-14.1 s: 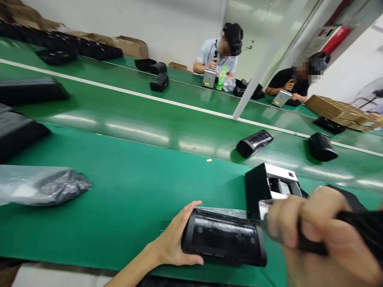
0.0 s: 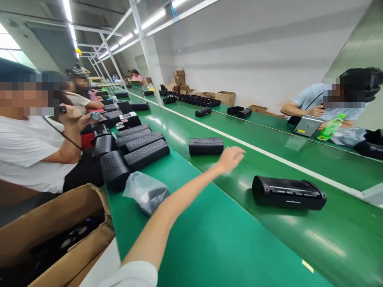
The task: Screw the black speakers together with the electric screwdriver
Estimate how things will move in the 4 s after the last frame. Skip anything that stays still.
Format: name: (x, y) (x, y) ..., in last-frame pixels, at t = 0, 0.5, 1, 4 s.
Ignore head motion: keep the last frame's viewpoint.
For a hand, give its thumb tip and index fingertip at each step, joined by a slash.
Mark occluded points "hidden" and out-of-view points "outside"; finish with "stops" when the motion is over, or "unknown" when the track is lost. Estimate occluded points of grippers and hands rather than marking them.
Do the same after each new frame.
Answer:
black oblong speaker: (206, 146) (222, 192) outside outside

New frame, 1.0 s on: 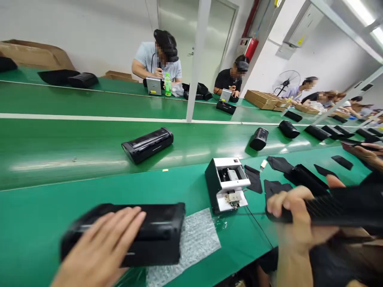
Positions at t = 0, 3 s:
black electric screwdriver: (332, 209) (251, 202)
black oblong speaker: (124, 234) (173, 253)
left hand: (122, 241)/(134, 211) (194, 265)/(197, 245)
right hand: (287, 194)/(328, 177) (232, 210)/(252, 183)

